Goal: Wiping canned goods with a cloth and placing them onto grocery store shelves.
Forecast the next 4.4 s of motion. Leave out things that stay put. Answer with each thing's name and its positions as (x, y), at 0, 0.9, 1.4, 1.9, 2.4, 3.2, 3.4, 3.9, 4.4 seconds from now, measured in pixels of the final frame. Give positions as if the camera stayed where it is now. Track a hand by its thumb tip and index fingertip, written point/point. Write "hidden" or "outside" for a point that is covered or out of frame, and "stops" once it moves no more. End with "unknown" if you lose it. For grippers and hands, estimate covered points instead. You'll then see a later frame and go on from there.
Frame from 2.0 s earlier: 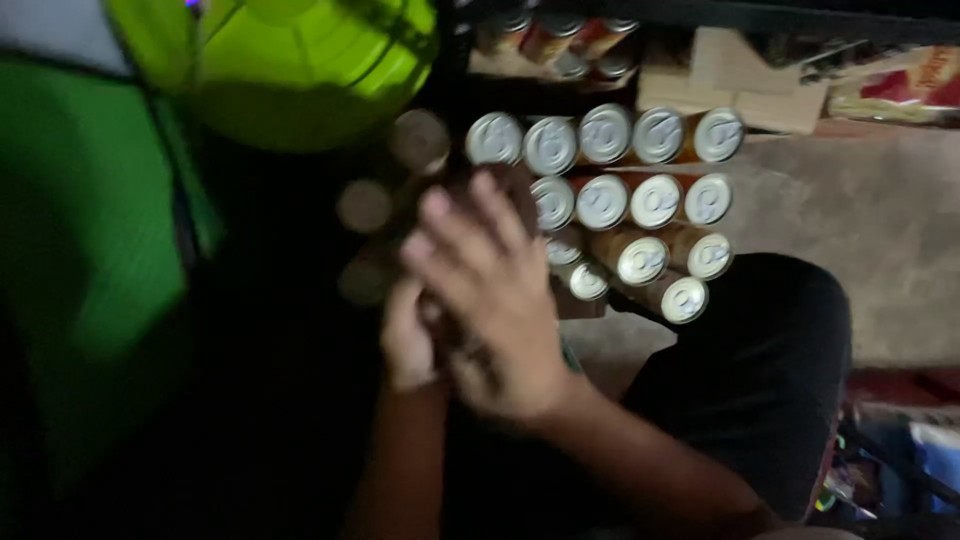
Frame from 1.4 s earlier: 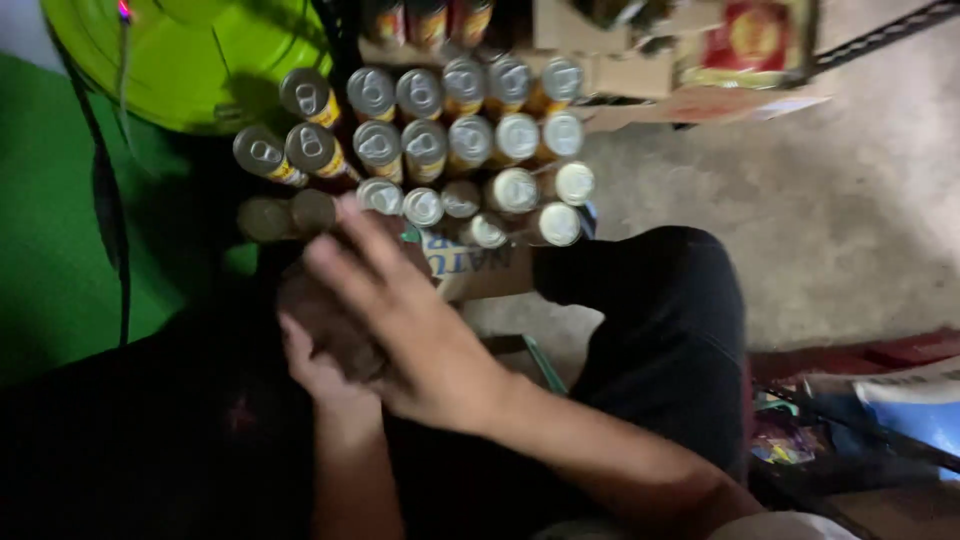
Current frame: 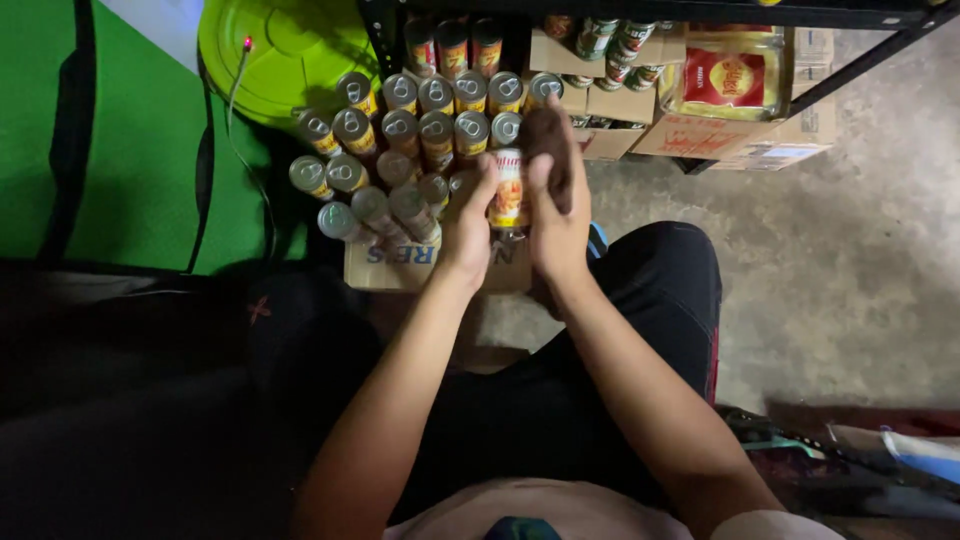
brown cloth: (550, 153) (472, 237) (454, 238) (463, 236) (527, 229) (522, 233) (508, 243) (490, 234) (544, 222)
white Century tuna can: (509, 191) (457, 241) (455, 243) (469, 234) (437, 190) (454, 192) (442, 187) (450, 188) (456, 201)
left hand: (484, 166)/(507, 154) (441, 204)/(470, 188) (437, 205)/(466, 187) (445, 204)/(472, 194) (402, 185)/(435, 161) (448, 201)/(458, 180) (436, 199)/(453, 172) (446, 200)/(457, 185) (479, 217)/(456, 173)
right hand: (533, 168)/(545, 123) (455, 250)/(457, 194) (440, 250)/(423, 195) (460, 241)/(443, 187) (512, 213)/(526, 193) (498, 211)/(512, 206) (481, 226)/(492, 217) (467, 232)/(473, 200) (530, 197)/(540, 174)

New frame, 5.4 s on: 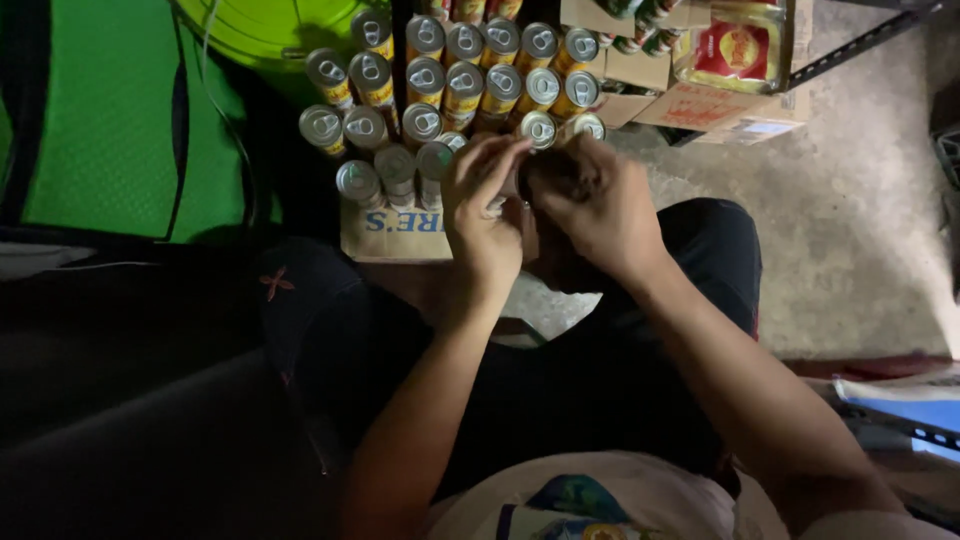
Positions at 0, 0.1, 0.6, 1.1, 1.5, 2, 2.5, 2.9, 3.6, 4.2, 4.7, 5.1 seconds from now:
brown cloth: (558, 198) (563, 191) (545, 207) (547, 192) (577, 204) (601, 204) (605, 205) (632, 209) outside outside (799, 84) (700, 135)
white Century tuna can: (504, 183) (508, 182) (497, 183) (505, 181) (501, 161) (523, 171) (565, 176) (607, 187) outside outside outside outside
white Century tuna can: hidden hidden hidden hidden hidden hidden hidden outside outside outside outside (813, 8)
left hand: (510, 210)/(526, 142) (511, 205)/(522, 141) (506, 186)/(506, 141) (509, 202)/(510, 142) (519, 183)/(506, 122) (523, 173)/(498, 132) (523, 184)/(522, 153) (549, 219)/(545, 199) outside outside (810, 10)/outside (787, 27)/outside
right hand: (536, 187)/(551, 171) (536, 175)/(551, 162) (521, 201)/(530, 172) (549, 190)/(541, 144) (554, 182)/(552, 162) (573, 197)/(583, 167) (571, 197)/(578, 166) (605, 211)/(618, 177) outside outside (790, 58)/(809, 56) (688, 119)/(706, 114)

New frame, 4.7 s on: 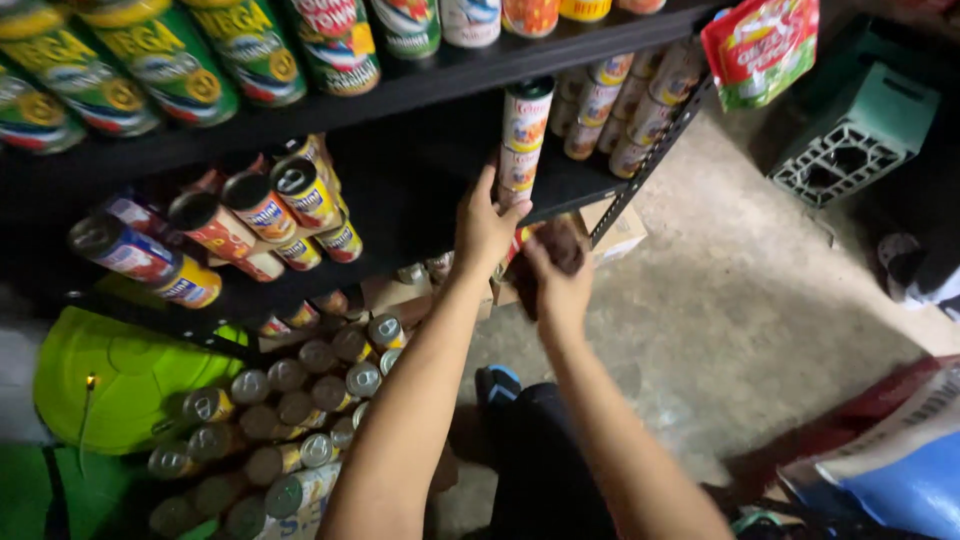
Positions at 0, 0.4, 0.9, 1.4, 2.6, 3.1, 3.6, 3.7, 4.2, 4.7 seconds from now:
brown cloth: (552, 252) (530, 297) (533, 291) (530, 292) (493, 309) (470, 337) (397, 467) stops
white Century tuna can: (526, 116) (547, 119) (601, 97) (603, 95) (567, 139) hidden hidden hidden hidden hidden
white Century tuna can: (286, 496) (286, 496) (286, 496) (286, 496) (286, 496) (286, 496) (280, 492) (280, 491) (280, 497) (331, 494)
white Century tuna can: (519, 162) (537, 165) (584, 144) (587, 141) (585, 151) hidden hidden hidden hidden hidden
white Century tuna can: (514, 195) (535, 196) (574, 176) (576, 173) (573, 173) hidden hidden hidden hidden hidden
left hand: (529, 203)/(500, 160) (537, 204)/(515, 180) (575, 185)/(557, 159) (578, 181)/(559, 157) (442, 338)/(446, 327) (255, 484)/(256, 474) (326, 480)/(289, 455) (328, 479)/(288, 452) (320, 478)/(271, 460) (319, 475)/(338, 450)
right hand: (529, 243)/(549, 230) (510, 293)/(528, 277) (510, 288)/(524, 272) (507, 289)/(519, 273) (509, 273)/(494, 275) (494, 303)/(477, 327) (404, 421)/(386, 422) (395, 431)/(379, 429) (398, 429)/(387, 421) (391, 436)/(375, 439)

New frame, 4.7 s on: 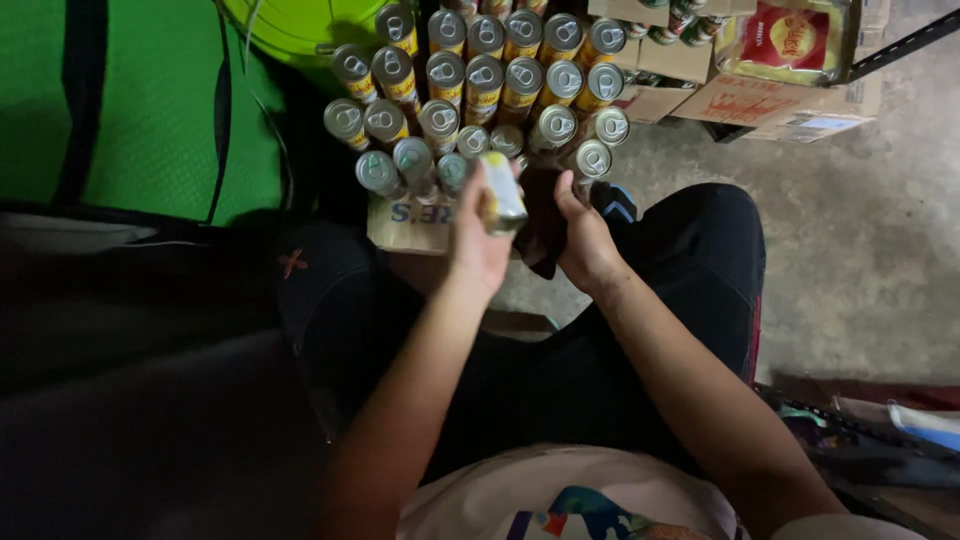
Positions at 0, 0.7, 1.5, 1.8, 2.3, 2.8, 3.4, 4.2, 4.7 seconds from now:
brown cloth: (540, 214) (547, 226) (573, 187) (542, 214) (550, 205) (534, 213) (556, 182) (564, 219) (558, 222)
white Century tuna can: (499, 192) (526, 219) (538, 215) (526, 216) (528, 202) (513, 202) (527, 198) (508, 170) (515, 165)
left hand: (481, 172)/(499, 161) (517, 188)/(529, 176) (514, 185)/(528, 172) (493, 178)/(522, 174) (506, 182)/(530, 173) (484, 182)/(514, 182) (496, 177)/(528, 162) (487, 157)/(527, 147) (491, 160)/(533, 144)
right hand: (565, 175)/(534, 173) (537, 214)/(557, 156) (545, 214)/(570, 161) (533, 224)/(550, 165) (539, 213)/(550, 148) (521, 229)/(529, 155) (532, 189)/(552, 123) (544, 224)/(548, 192) (547, 204)/(544, 184)

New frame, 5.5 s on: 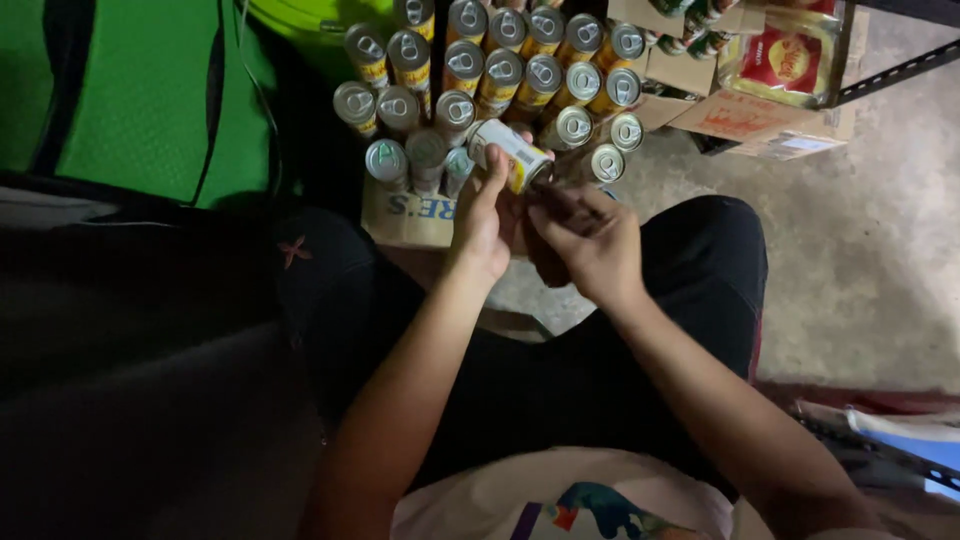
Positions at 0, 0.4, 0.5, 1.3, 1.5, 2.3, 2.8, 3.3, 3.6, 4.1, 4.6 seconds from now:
brown cloth: (561, 228) (610, 207) (602, 207) (570, 196) (577, 201) (563, 208) (596, 215) (612, 221) (696, 199) (850, 62) (863, 51)
white Century tuna can: (509, 156) (514, 144) (521, 144) (525, 163) (525, 154) (528, 159) (534, 166) (576, 168) (669, 135) outside outside
left hand: (491, 147)/(519, 134) (544, 161)/(510, 107) (550, 163)/(517, 108) (542, 180)/(546, 128) (520, 171)/(524, 121) (530, 179)/(530, 129) (551, 170)/(527, 123) (568, 179)/(551, 139) (639, 176)/(632, 123) (800, 30)/outside (805, 42)/outside
right hand: (546, 208)/(551, 194) (598, 186)/(602, 154) (586, 192)/(594, 154) (551, 193)/(549, 156) (565, 203)/(548, 156) (549, 210)/(552, 163) (572, 193)/(577, 166) (578, 198)/(582, 200) (667, 176)/(669, 147) (857, 5)/outside (856, 13)/outside

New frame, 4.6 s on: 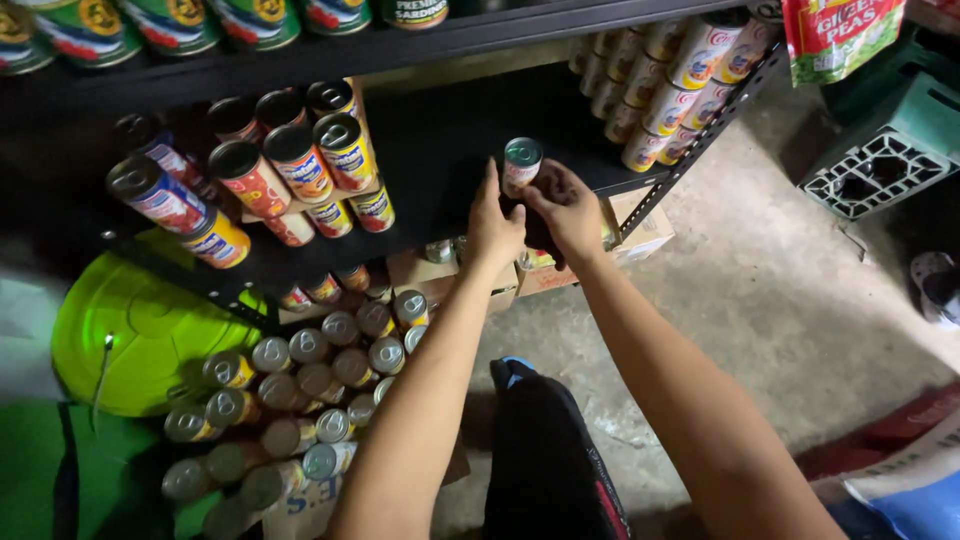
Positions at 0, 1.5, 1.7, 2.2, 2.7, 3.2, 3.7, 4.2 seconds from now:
brown cloth: (552, 202) (361, 439) (363, 436) (334, 449) (337, 460) (342, 464) (322, 462) (334, 470)
white Century tuna can: (225, 519) (215, 455) (153, 472) (349, 404) (353, 397) (354, 405) (328, 405) (344, 405)
left hand: (522, 207)/(490, 156) (253, 456)/(197, 443) (196, 454)/(131, 457) (351, 395)/(375, 370) (337, 397)/(371, 368) (332, 408)/(376, 388) (308, 408)/(345, 384) (320, 403)/(362, 381)
right hand: (525, 190)/(538, 164) (335, 427)/(342, 418) (337, 412)/(338, 396) (348, 477)/(318, 436) (345, 476)/(312, 434) (353, 484)/(319, 444) (341, 475)/(303, 437) (343, 486)/(307, 445)

